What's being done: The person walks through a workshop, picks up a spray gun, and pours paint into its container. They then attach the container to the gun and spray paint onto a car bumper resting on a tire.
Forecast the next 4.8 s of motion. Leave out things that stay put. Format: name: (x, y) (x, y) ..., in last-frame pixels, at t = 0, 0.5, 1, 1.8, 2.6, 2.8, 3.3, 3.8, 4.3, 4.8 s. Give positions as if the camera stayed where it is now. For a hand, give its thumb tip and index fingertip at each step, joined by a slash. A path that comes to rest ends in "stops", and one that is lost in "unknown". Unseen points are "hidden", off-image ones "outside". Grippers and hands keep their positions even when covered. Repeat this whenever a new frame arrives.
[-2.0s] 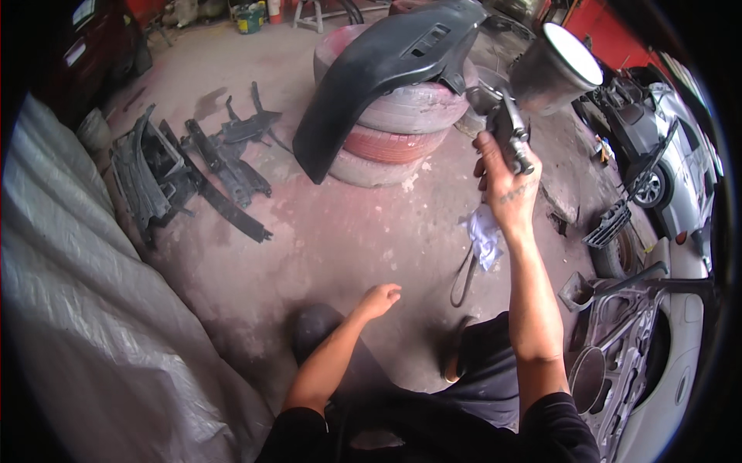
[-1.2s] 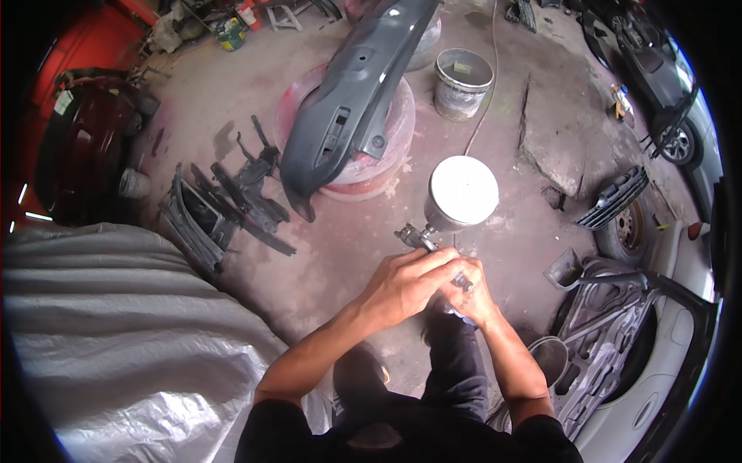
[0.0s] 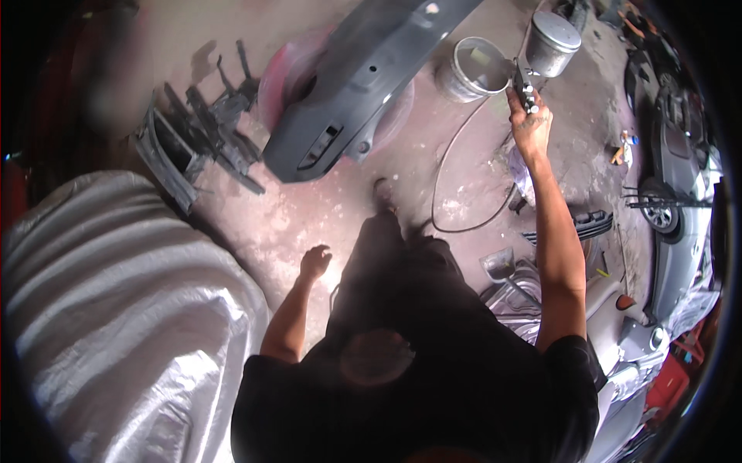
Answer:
metal spray gun with paint cup: (527, 79) (378, 208) (555, 44) (514, 40) (528, 31) outside outside outside outside outside
round metal cup lid: (556, 30) (351, 163) (582, 10) outside outside outside outside outside outside outside
long air hose: (446, 229) (451, 168) (469, 202) (476, 172) (505, 132) (527, 107) (562, 85) (569, 59) (555, 41) (556, 24)
left hand: (331, 255)/(328, 248) (362, 248)/(361, 244) (371, 230)/(368, 222) (458, 197)/(451, 197) (475, 159)/(468, 158) (493, 138)/(487, 138) (520, 140)/(514, 142) (543, 106)/(537, 113) (537, 94)/(534, 102) (548, 83)/(545, 91)
right hand: (508, 94)/(516, 93) (394, 223)/(391, 207) (539, 46)/(547, 51) (527, 56)/(516, 44) (545, 43)/(536, 33) (549, 10)/(541, 10) outside outside outside outside

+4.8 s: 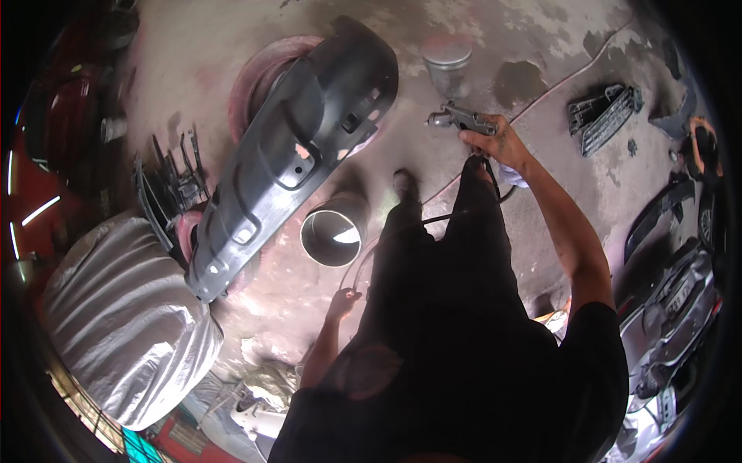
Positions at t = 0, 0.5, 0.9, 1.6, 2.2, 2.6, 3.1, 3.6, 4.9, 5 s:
metal spray gun with paint cup: (457, 116) outside outside outside (439, 7) (424, 11) (445, 61) (452, 68) (411, 185) (413, 151)
round metal cup lid: (446, 50) outside outside outside outside (414, 7) (431, 30) (450, 40) (357, 179) (357, 139)
long air hose: (362, 266) (452, 209) (485, 174) (479, 127) (525, 121) (522, 130) (497, 169) (483, 177) (528, 216) (534, 202)
left hand: (360, 294)/(356, 299) (440, 272)/(436, 275) (481, 247)/(474, 252) (491, 221)/(486, 228) (528, 212)/(520, 218) (531, 228)/(525, 234) (492, 252)/(484, 258) (481, 258)/(479, 255) (534, 244)/(532, 246) (540, 233)/(537, 236)
right hand: (461, 130)/(465, 129) (440, 4)/(444, 2) outside/(419, 2) outside (450, 7)/(445, 12) (424, 18)/(424, 19) (443, 65)/(437, 65) (451, 76)/(447, 76) (427, 182)/(417, 176) (428, 153)/(423, 149)

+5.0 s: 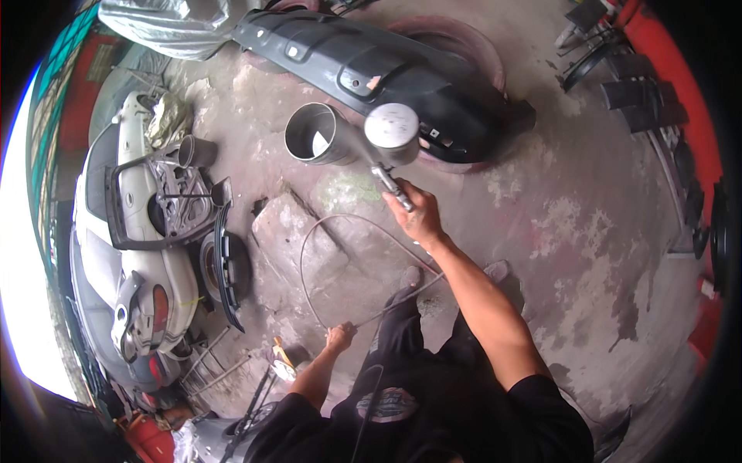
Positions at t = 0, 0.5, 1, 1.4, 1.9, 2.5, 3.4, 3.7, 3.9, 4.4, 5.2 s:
metal spray gun with paint cup: (391, 179) (610, 156) hidden hidden hidden hidden hidden hidden hidden hidden hidden
round metal cup lid: (392, 125) (631, 91) hidden hidden hidden hidden hidden hidden hidden hidden hidden
long air hose: (377, 315) (458, 295) (557, 212) (585, 145) (593, 58) outside outside outside outside outside outside
left hand: (355, 331)/(353, 329) (403, 322)/(396, 315) (427, 311)/(416, 310) (490, 302)/(479, 309) (585, 256)/(586, 261) (580, 111)/(582, 115) (550, 46)/(553, 46) (526, 20)/(528, 21) (506, 22)/(505, 26) outside unknown
right hand: (391, 194)/(394, 189) (605, 179)/(604, 174) unknown

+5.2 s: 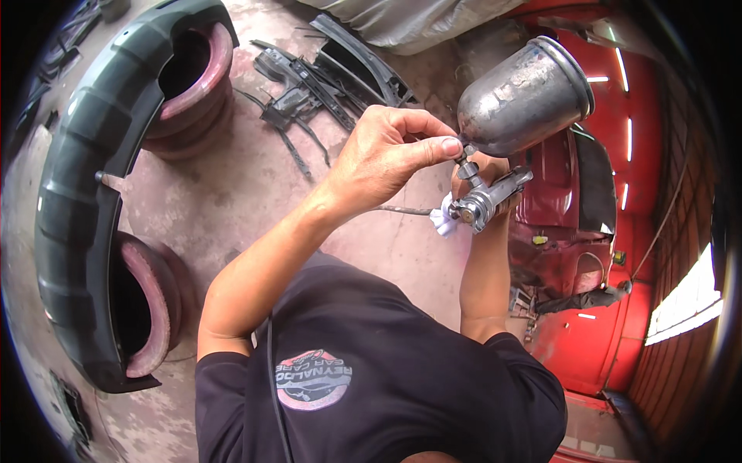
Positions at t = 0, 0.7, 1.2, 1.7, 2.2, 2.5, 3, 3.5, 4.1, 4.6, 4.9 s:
metal spray gun with paint cup: (487, 185) (456, 189) (404, 195) (350, 194) (335, 222) (348, 224) (356, 228) (343, 235) (344, 228) (350, 211) (357, 198)
round metal cup lid: (567, 74) (525, 96) (444, 102) (315, 125) (285, 220) (308, 235) (334, 256) (320, 277) (315, 260) (314, 225) (320, 198)
long air hose: (400, 210) (356, 236) (355, 256) (428, 247) (422, 219) (421, 205) (419, 185) (414, 174) stops
left hand: (459, 144)/(451, 146) (436, 135)/(444, 103) (449, 143)/(428, 76) (358, 176)/(321, 84) (318, 239)/(337, 168) (347, 240)/(359, 188) (381, 200)/(359, 198) (279, 127)/(309, 135) (279, 140)/(347, 139) (290, 172)/(312, 149) (405, 196)/(301, 146)
right hand: (469, 147)/(472, 153) (461, 228)/(444, 193) (397, 228)/(385, 203) (349, 223)/(348, 187) (340, 240)/(327, 211) (350, 239)/(336, 213) (362, 235)/(347, 217) (369, 229)/(351, 214) (368, 223)/(351, 207) (359, 218)/(345, 204) (358, 212)/(345, 198)

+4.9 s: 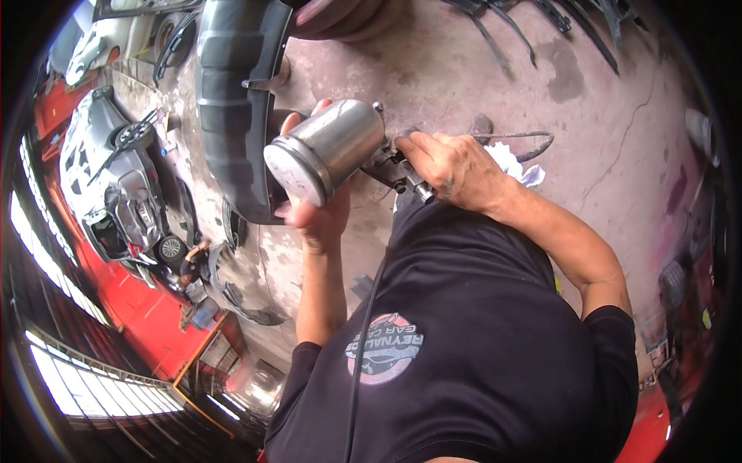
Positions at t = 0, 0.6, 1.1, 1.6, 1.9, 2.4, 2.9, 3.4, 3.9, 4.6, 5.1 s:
metal spray gun with paint cup: (378, 162) (361, 138) (294, 87) (286, 4) outside outside outside outside outside outside outside
round metal cup lid: (294, 174) (292, 114) (226, 65) (229, 1) outside outside outside outside outside hidden hidden
long air hose: (545, 135) (486, 132) (450, 39) outside outside outside outside outside outside outside outside
left hand: (292, 224)/(294, 111) (347, 137)/(255, 93) (273, 78)/(205, 50) outside outside outside outside outside outside unknown
right hand: (429, 163)/(410, 143) (396, 149)/(376, 125) (335, 93)/(314, 77) (332, 23)/(302, 2) outside outside outside outside (323, 6)/outside outside outside

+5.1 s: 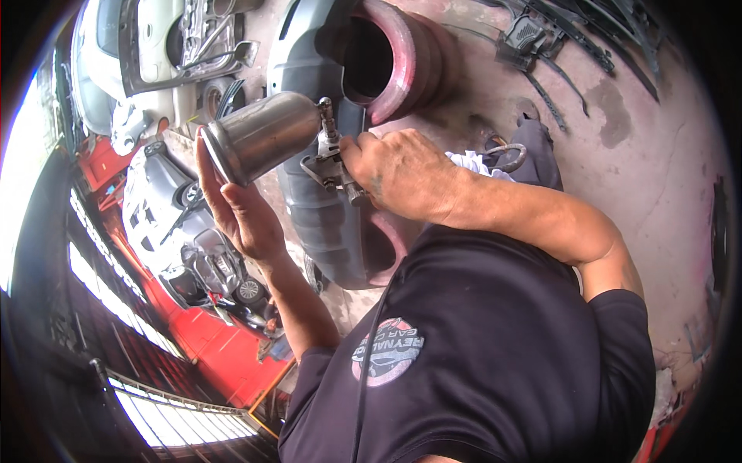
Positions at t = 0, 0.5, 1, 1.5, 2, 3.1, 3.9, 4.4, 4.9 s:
metal spray gun with paint cup: (322, 156) (307, 168) (306, 179) (299, 191) (301, 208) (300, 197) (308, 208) (310, 203) (310, 188)
round metal cup lid: (220, 156) (198, 180) (199, 198) (193, 216) (181, 226) (184, 215) (203, 217) (218, 213) (230, 188)
long air hose: (518, 149) (519, 161) (512, 164) (513, 159) (501, 214) (492, 204) (470, 211) (466, 201) (480, 152)
left hand: (221, 197)/(199, 143) (212, 222)/(177, 173) (236, 197)/(183, 187) (234, 230)/(174, 209) (209, 239)/(172, 209) (214, 231)/(171, 201) (232, 225)/(185, 206) (244, 207)/(197, 204) (264, 170)/(214, 183)
right hand: (372, 166)/(362, 151) (361, 178)/(352, 164) (360, 198)/(336, 164) (354, 200)/(331, 169) (316, 173)/(285, 127) (329, 79)/(302, 114) (379, 141)/(355, 140) (397, 139)/(415, 156) (434, 199)/(418, 174)

